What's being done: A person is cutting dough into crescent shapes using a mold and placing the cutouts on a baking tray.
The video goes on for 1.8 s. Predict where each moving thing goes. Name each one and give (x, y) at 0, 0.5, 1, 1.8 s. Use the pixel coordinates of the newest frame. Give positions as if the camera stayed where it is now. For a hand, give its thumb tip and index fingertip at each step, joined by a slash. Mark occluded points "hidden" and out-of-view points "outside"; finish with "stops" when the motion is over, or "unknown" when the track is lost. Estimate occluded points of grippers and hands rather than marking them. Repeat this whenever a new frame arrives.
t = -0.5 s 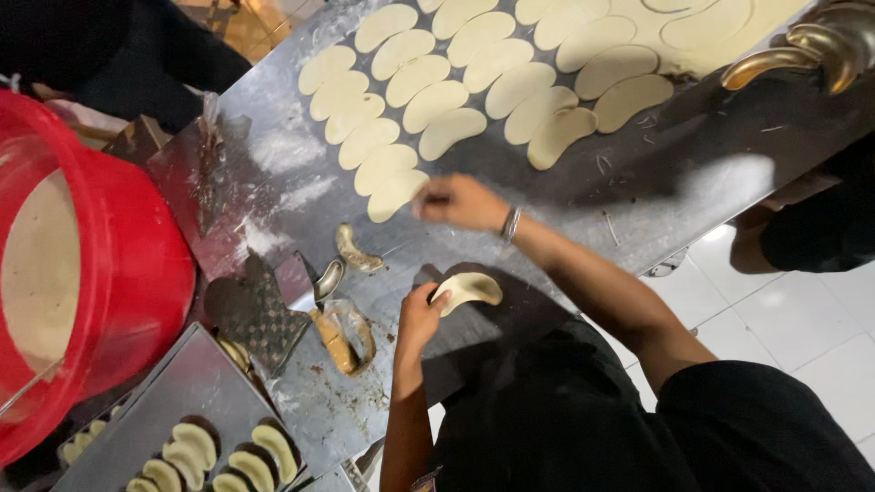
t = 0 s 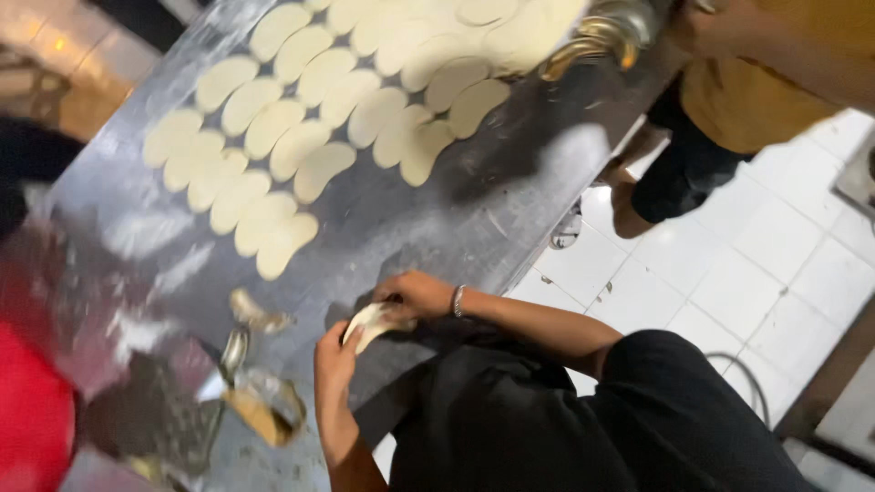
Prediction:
dough-lined crescent mold: (372, 323) (396, 327) (338, 365) (263, 476)
left hand: (362, 327)/(362, 328) (379, 331)/(378, 333) (344, 387)/(348, 382) outside
right hand: (384, 319)/(377, 305) (402, 324)/(400, 314) (350, 363)/(356, 358) (270, 469)/(276, 461)

